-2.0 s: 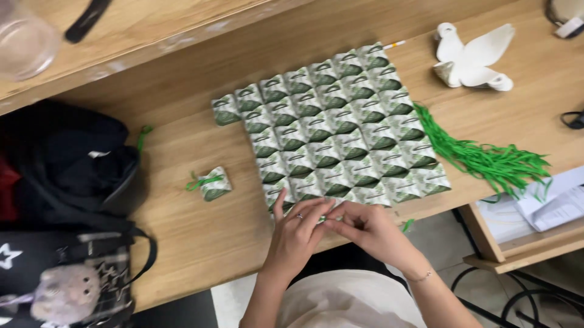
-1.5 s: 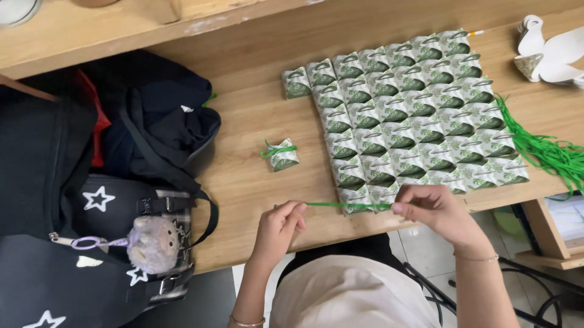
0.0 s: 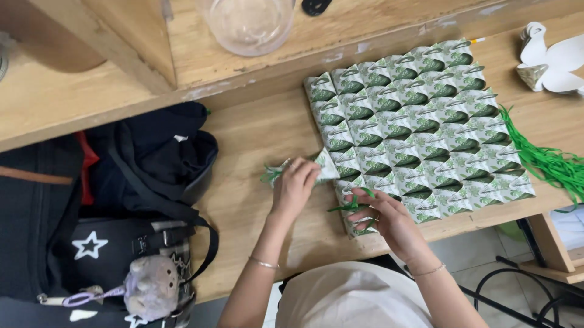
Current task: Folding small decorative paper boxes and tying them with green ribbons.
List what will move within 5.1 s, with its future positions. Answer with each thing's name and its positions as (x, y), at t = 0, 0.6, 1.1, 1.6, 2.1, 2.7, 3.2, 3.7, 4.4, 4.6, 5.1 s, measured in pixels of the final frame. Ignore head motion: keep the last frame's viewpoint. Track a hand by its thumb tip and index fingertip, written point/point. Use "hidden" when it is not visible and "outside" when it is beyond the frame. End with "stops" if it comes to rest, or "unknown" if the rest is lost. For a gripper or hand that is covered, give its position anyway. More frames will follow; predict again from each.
small green leaf-patterned paper box: (324, 167) (303, 206) (303, 205) (303, 205) (307, 213) (315, 222) (342, 232) stops
green ribbon: (351, 202) (357, 207) (352, 203) (361, 217) (353, 208) (342, 217) (314, 210) (327, 209) (336, 215) (335, 211) (335, 192)
left hand: (318, 172)/(317, 170) (315, 211)/(305, 199) (363, 236)/(358, 230) (334, 244)/(337, 238) (309, 207)/(303, 194) (310, 213)/(312, 201) (290, 209)/(289, 207) (290, 198)/(292, 201) (313, 211)/(317, 212) (317, 210)/(320, 206) (329, 205)/(329, 199)
right hand: (373, 200)/(355, 193) (374, 196)/(350, 192) (379, 203)/(360, 188) (336, 247)/(334, 229) (333, 209)/(332, 211) (321, 207)/(317, 209) (341, 210)/(342, 206) (369, 222)/(366, 217) (352, 214)/(355, 223) (352, 205)/(343, 214) (361, 202)/(351, 191)

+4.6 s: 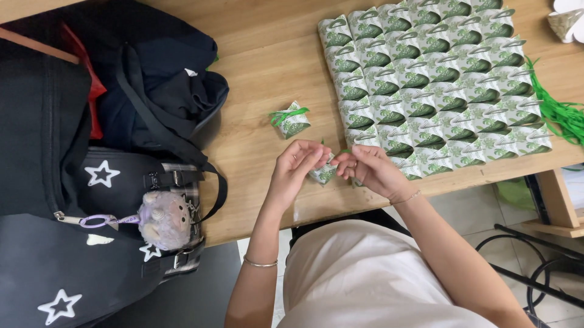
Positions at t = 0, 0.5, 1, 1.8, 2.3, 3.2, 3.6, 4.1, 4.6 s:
green ribbon: (336, 155) (337, 134) (348, 134) (353, 140) (354, 152) (338, 145) (341, 147) (335, 148) (331, 159)
left hand: (318, 151)/(321, 148) (330, 146)/(331, 141) (342, 139)/(339, 137) (349, 141)/(346, 134) (353, 154)/(353, 150) (342, 149)/(332, 144) (339, 147)/(333, 141) (325, 143)/(314, 137) (265, 154)/(263, 151)
right hand: (354, 150)/(343, 160) (363, 145)/(353, 135) (363, 147)/(357, 136) (361, 146)/(358, 144) (354, 154)/(358, 152) (348, 156)/(343, 144) (350, 152)/(348, 140) (359, 156)/(358, 161) (396, 167)/(405, 172)

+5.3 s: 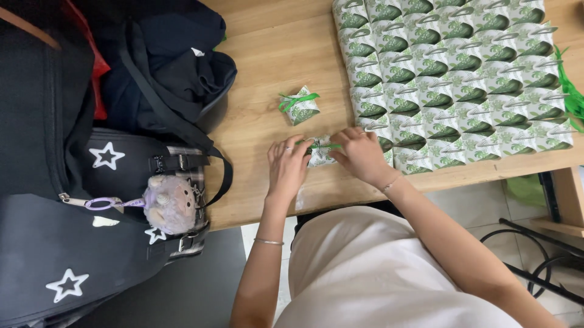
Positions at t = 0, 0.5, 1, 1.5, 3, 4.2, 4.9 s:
left hand: (310, 155)/(308, 140) (310, 156)/(308, 160) (323, 143)/(328, 137) (328, 150)/(323, 150) (325, 151)/(323, 148) stops
right hand: (333, 155)/(337, 141) (341, 155)/(340, 156) (340, 138)/(336, 139) (337, 141)/(333, 139) (330, 153)/(335, 144) (334, 149)/(339, 158) (330, 154)/(331, 160)

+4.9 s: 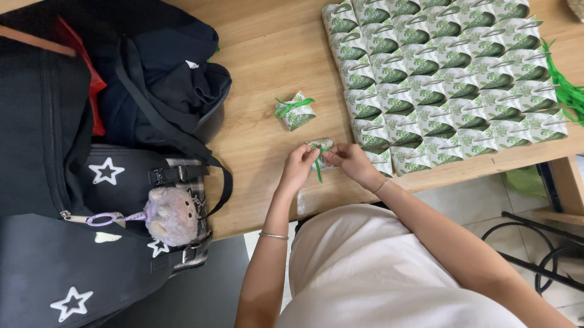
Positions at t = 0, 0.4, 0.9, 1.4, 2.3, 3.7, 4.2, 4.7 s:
small green leaf-patterned paper box: (321, 154) (321, 154) (321, 154) (322, 147) (311, 126) (301, 124) stops
green ribbon: (319, 157) (322, 150) (320, 145) (324, 139) (307, 116) (301, 117) stops
left hand: (318, 151)/(317, 153) (314, 149)/(313, 151) (304, 149)/(304, 146) (305, 144)/(303, 141) (304, 124)/(301, 118) (462, 131)/(467, 128) (524, 113)/(517, 88) (419, 160)/(421, 162)
right hand: (326, 155)/(328, 160) (330, 153)/(330, 157) (346, 149)/(349, 148) (349, 140)/(352, 140) (407, 163)/(406, 157) outside outside (487, 153)/(492, 161)

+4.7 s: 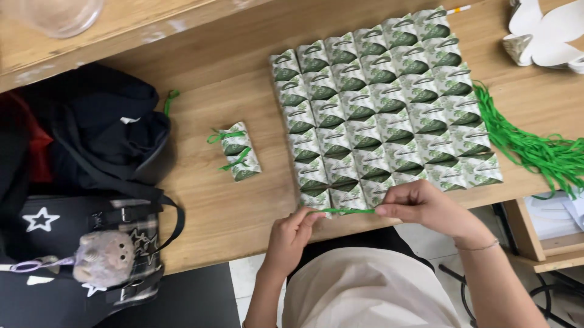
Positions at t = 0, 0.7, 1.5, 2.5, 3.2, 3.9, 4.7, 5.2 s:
small green leaf-patterned paper box: (316, 200) (316, 200) (291, 210) (241, 216) (203, 234) stops
green ribbon: (349, 211) (323, 241) (309, 227) (283, 234) (257, 208) (257, 199) (253, 186) (250, 191)
left hand: (315, 216)/(322, 216) (284, 247)/(275, 246) (291, 209)/(288, 207) (263, 210)/(261, 206) (214, 189)/(218, 193) (237, 201)/(233, 175) (238, 185)/(242, 184) (248, 190)/(251, 186)
right hand: (380, 212)/(388, 220) (373, 247)/(358, 240) (309, 215)/(310, 217) (276, 208)/(274, 207) (294, 210)/(292, 207) (275, 195)/(269, 183) (266, 188)/(265, 184) (260, 193)/(258, 190)

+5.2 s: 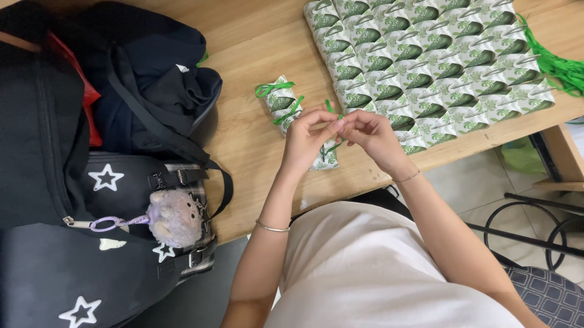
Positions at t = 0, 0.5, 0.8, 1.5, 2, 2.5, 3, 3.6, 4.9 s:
green ribbon: (334, 128) (326, 137) (324, 137) (332, 147) (322, 142) (319, 147) (318, 152) (320, 154) (329, 153)
left hand: (337, 122)/(337, 119) (328, 133)/(321, 124) (329, 143)/(325, 131) (325, 140)/(324, 135) (267, 140)/(262, 134) (251, 161)/(245, 160) (304, 163)/(303, 140) (309, 161)/(306, 161) (326, 154)/(318, 148)
right hand: (342, 129)/(339, 128) (337, 144)/(327, 127) (338, 142)/(334, 136) (347, 140)/(349, 145) (397, 142)/(402, 146) (402, 126)/(408, 132) (332, 152)/(335, 140) (334, 156)/(339, 154) (331, 148)/(325, 144)

